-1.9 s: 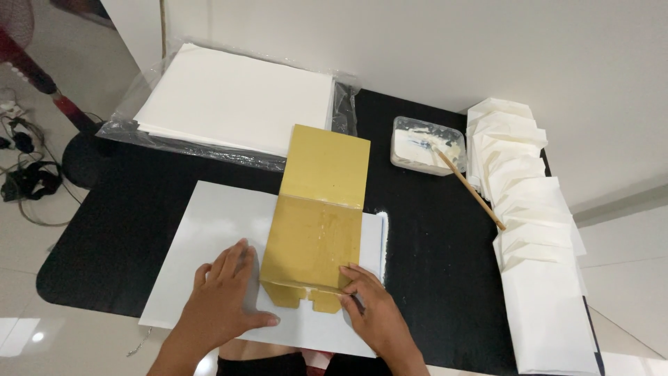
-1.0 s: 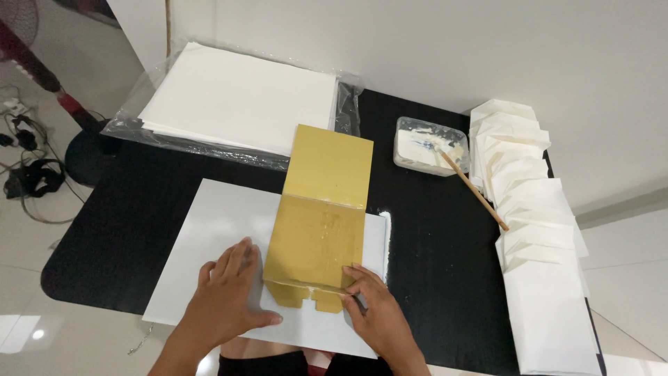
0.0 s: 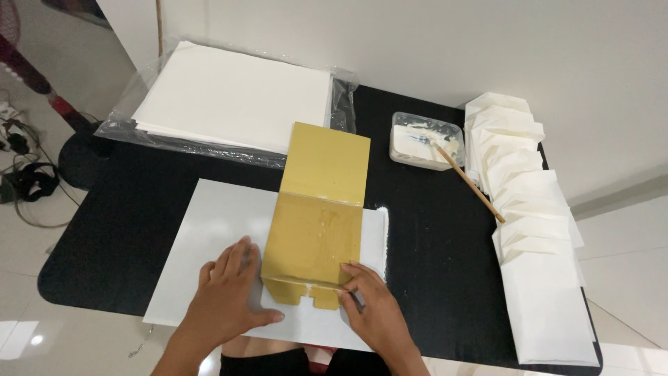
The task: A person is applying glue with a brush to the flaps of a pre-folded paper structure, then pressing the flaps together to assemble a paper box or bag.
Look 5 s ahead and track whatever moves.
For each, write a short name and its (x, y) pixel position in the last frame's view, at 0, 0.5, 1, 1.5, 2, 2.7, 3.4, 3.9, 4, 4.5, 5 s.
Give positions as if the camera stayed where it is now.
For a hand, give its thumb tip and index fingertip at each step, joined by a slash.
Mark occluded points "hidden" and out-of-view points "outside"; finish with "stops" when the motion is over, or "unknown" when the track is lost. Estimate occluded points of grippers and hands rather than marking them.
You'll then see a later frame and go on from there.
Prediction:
white paper sheet: (261, 264) (262, 264) (262, 264) (263, 263) (266, 266) (264, 267) (266, 266) (278, 262) (276, 262) (311, 269) (312, 273)
yellow cardboard template: (319, 211) (320, 210) (320, 210) (319, 210) (323, 213) (319, 215) (319, 215) (324, 213) (323, 212) (321, 191) (321, 193)
left hand: (279, 319)/(256, 249) (281, 317)/(256, 249) (282, 318)/(256, 249) (278, 317)/(258, 249) (280, 315)/(261, 248) (186, 331)/(167, 265) (248, 296)/(207, 250) (254, 262)/(243, 228) (279, 268)/(266, 229) (313, 255)/(298, 214) (315, 257)/(305, 216)
right hand: (339, 293)/(345, 293) (339, 294)/(344, 294) (341, 296)/(344, 294) (339, 295)/(343, 293) (335, 301)/(346, 295) (335, 304)/(341, 281) (335, 302)/(340, 277) (336, 302)/(341, 277) (336, 302)/(340, 276) (335, 305)/(353, 250) (341, 309)/(352, 252)

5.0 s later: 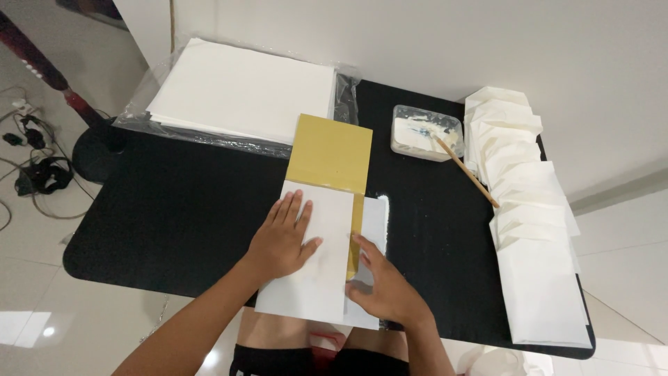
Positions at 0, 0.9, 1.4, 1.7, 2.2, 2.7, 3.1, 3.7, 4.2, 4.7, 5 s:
left hand: (320, 241)/(310, 202) (313, 248)/(309, 213) (269, 321)/(284, 305) (312, 250)/(310, 228) (336, 252)/(330, 203) (335, 251)/(329, 202) (335, 257)/(329, 202) (335, 258)/(331, 204) (345, 262)/(345, 208) (344, 248)/(348, 216) (344, 264)/(348, 212)
right hand: (344, 287)/(354, 236) (314, 227)/(330, 204) (311, 229)/(330, 199) (314, 232)/(331, 203) (358, 214)/(369, 188) (352, 214)/(367, 187) (368, 225)/(385, 199) (355, 221)/(362, 197) (354, 215)/(353, 207) (345, 265)/(352, 239) (338, 304)/(351, 257)

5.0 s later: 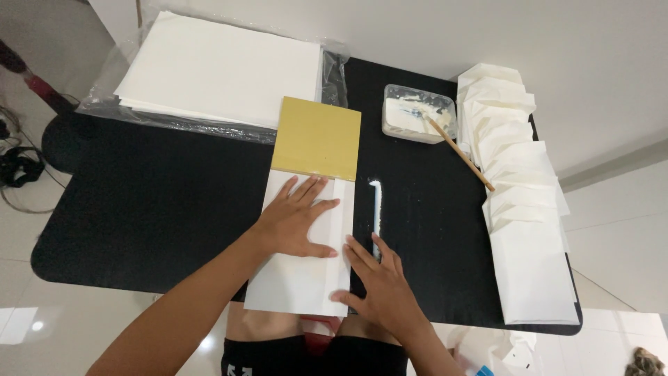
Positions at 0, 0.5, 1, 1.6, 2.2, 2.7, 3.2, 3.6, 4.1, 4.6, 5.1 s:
wooden glue brush: (458, 151) (458, 151) (458, 151) (458, 151) (458, 151) (458, 151) (467, 142) (487, 116) (475, 106) (497, 108) (474, 140)
left hand: (337, 253)/(339, 200) (338, 251)/(340, 198) (338, 249)/(340, 195) (340, 252)/(339, 197) (340, 251)/(340, 196) (344, 233)/(352, 193) (342, 242)/(358, 214) (341, 241)/(356, 213) (345, 245)/(359, 217) (346, 253)/(360, 213) (347, 252)/(362, 213)
right hand: (332, 294)/(344, 246) (336, 332)/(341, 290) (349, 300)/(345, 267) (352, 207)/(348, 188) (343, 301)/(347, 234) (432, 208)/(440, 192) (457, 136)/(460, 131) (482, 113)/(474, 110) (468, 105)/(461, 104) (490, 106)/(480, 105) (479, 136)/(463, 141)

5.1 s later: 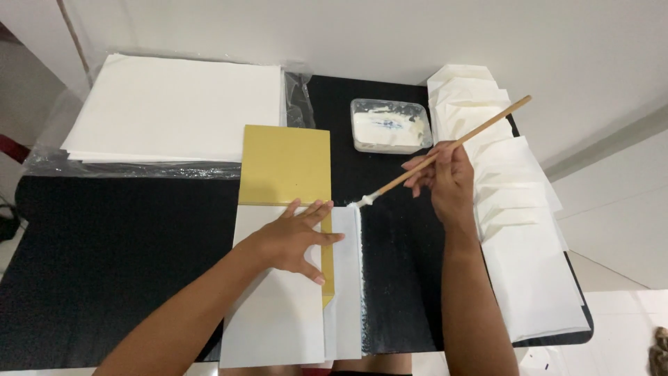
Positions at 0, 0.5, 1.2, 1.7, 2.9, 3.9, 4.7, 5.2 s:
wooden glue brush: (445, 150) (433, 160) (418, 155) (424, 156) (463, 134) (463, 192) (438, 222) (424, 224)
right hand: (450, 144)/(435, 151) (410, 168)/(408, 154) (394, 172)/(390, 171) (397, 171)/(392, 170) (438, 127)/(432, 123) (420, 194)/(417, 195) (401, 223)/(400, 224) (393, 208)/(392, 210)

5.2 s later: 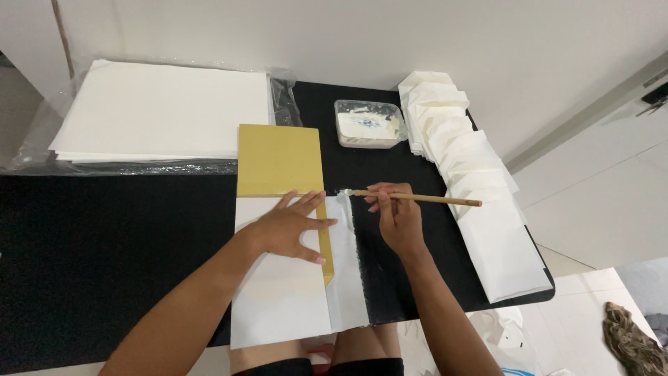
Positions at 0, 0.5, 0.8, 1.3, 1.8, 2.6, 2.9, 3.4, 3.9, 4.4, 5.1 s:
wooden glue brush: (411, 196) (406, 182) (408, 147) (380, 156) (397, 147) (395, 148) (414, 158) (387, 163) (380, 170) (424, 148) (401, 106)
right hand: (381, 188)/(380, 191) (382, 192)/(379, 198) (386, 161)/(383, 166) (366, 169)/(365, 175) (369, 166)/(370, 167) (371, 168)/(371, 170) (376, 166)/(376, 168) (364, 190)/(362, 193) (364, 191)/(363, 194) (405, 154)/(401, 156) (379, 107)/(380, 107)

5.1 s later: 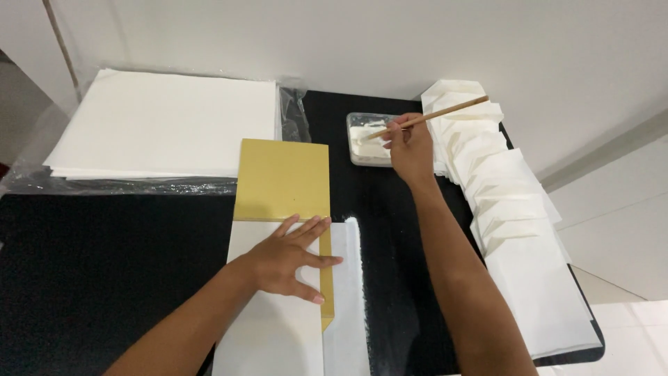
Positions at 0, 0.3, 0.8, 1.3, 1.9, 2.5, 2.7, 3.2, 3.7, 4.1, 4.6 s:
white paper sheet: (290, 304) (289, 298) (291, 300) (291, 298) (292, 298) (289, 300) (289, 298) (289, 303) (291, 296) (294, 287) (292, 300)
wooden glue brush: (422, 119) (449, 120) (491, 144) (455, 282) (481, 305) (446, 313) (438, 322) (566, 240) (425, 110) (436, 109) (516, 88)
right hand: (395, 120)/(397, 120) (420, 124)/(421, 123) (459, 142)/(461, 145) (405, 273)/(405, 274) (420, 307)/(415, 307) (393, 324)/(395, 328) (398, 343)/(396, 348) (502, 217)/(498, 215) (397, 115)/(397, 115) (410, 114)/(410, 114) (468, 101)/(471, 103)

